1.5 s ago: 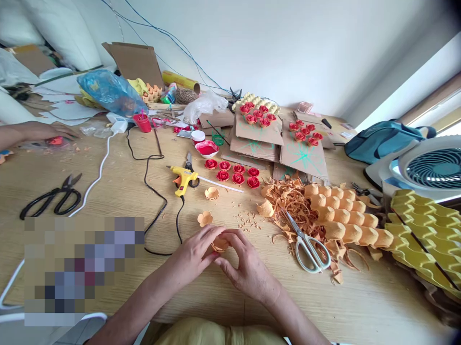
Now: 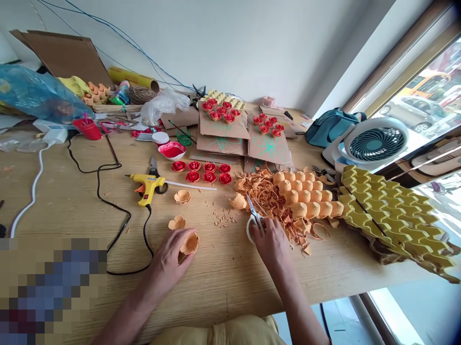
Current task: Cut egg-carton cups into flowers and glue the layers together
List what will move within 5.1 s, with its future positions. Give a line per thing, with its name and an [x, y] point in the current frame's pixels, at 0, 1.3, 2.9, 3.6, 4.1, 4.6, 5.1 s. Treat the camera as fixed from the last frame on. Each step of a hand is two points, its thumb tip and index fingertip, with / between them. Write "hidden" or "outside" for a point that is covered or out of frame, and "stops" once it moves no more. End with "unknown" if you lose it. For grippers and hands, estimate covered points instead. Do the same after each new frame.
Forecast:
thin wooden stick: hidden hidden hidden [214, 251] [234, 247] [208, 235] [206, 221]
uncut orange egg-carton cup: [238, 201] [238, 201] [238, 201] [238, 201] [235, 204] [199, 188] [168, 207]
left hand: [191, 246]/[196, 231] [190, 245]/[193, 230] [188, 246]/[191, 231] [193, 250]/[190, 234] [237, 211]/[237, 194] [202, 194]/[200, 182] [178, 210]/[177, 196]
right hand: [258, 225]/[261, 225] [293, 243]/[290, 242] unknown

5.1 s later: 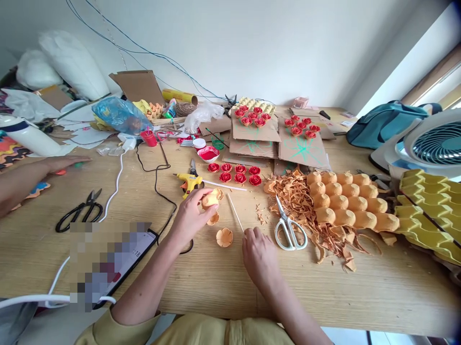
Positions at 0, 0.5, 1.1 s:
thin wooden stick: [237, 217] [257, 220] [266, 224]
uncut orange egg-carton cup: [210, 198] [213, 205] [231, 213]
left hand: [215, 204]/[213, 192] [218, 210]/[217, 197] [235, 220]/[238, 207]
right hand: [249, 239]/[245, 242] [263, 246]/[258, 248] [272, 250]/[270, 254]

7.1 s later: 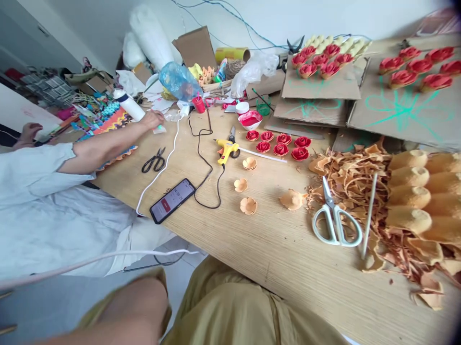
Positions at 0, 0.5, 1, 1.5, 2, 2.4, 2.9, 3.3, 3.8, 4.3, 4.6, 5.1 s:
white-handled scissors: [333, 214] [333, 214] [335, 214] [312, 199] [320, 227] [341, 228] [322, 228] [308, 247] [348, 214] stops
thin wooden stick: [370, 215] [370, 215] [370, 215] [370, 215] [370, 215] [370, 215] [370, 215] [370, 215] [370, 215] [381, 206] [390, 210] outside
uncut orange egg-carton cup: [291, 200] [291, 200] [291, 200] [291, 200] [291, 200] [311, 184] [314, 178] stops

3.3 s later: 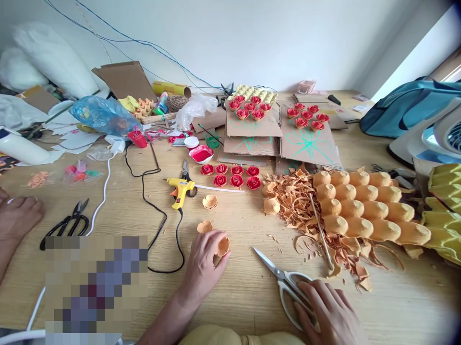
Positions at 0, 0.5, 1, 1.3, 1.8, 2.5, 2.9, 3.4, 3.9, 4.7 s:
white-handled scissors: [284, 279] [303, 233] [305, 237] stops
thin wooden stick: [321, 231] [321, 231] [320, 221] [326, 224] [368, 237] [265, 245] [258, 244] [244, 255] [251, 251] [263, 250]
large orange egg-carton flower: [223, 246] [221, 247] [221, 247] [221, 247] [220, 249] [211, 260] [225, 259] [227, 258] [237, 234] [238, 233]
left hand: [224, 249]/[227, 235] [223, 249]/[225, 236] [223, 249]/[226, 236] [224, 250]/[226, 236] [222, 253]/[223, 239] [218, 270]/[215, 249] [229, 270]/[228, 250] [229, 270]/[231, 249] [241, 241]/[243, 226] [213, 236]/[214, 220]
right hand: [300, 298]/[301, 282] [305, 246]/[312, 243] [323, 236]/[328, 244] [326, 244]/[331, 248] [345, 251]/[345, 243] [268, 245]/[258, 239] [264, 245]/[256, 240] [257, 254]/[245, 248] [262, 252]/[248, 244] [263, 249]/[248, 242]

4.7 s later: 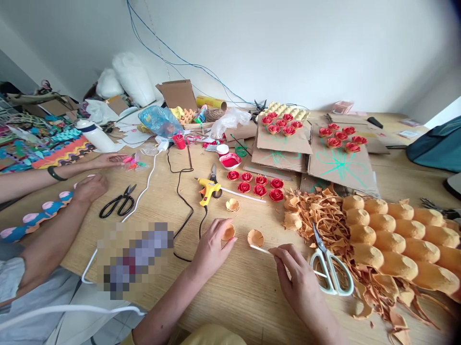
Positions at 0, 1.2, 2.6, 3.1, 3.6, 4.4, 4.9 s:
thin wooden stick: [282, 258] [276, 263] [290, 271] [294, 271] [297, 266] [296, 272] [297, 274]
small orange egg-carton flower: [228, 233] [239, 256] [242, 265] [249, 261] [254, 258] [252, 261] [256, 264]
left hand: [232, 236]/[235, 222] [245, 266]/[246, 246] [248, 269]/[256, 257] [253, 273]/[258, 253] [256, 271]/[260, 245] [255, 263]/[259, 251] [256, 258]/[260, 251]
right hand: [280, 260]/[267, 249] [272, 262]/[265, 259] [262, 270]/[259, 270] [265, 265]/[260, 262] [265, 259]/[260, 252] [266, 266]/[256, 257] [267, 264]/[258, 259]

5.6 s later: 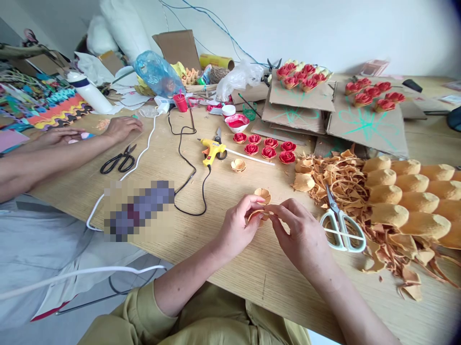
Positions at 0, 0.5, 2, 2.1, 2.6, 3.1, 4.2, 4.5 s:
left hand: [261, 215]/[265, 203] [261, 211]/[264, 201] [262, 216]/[266, 213] stops

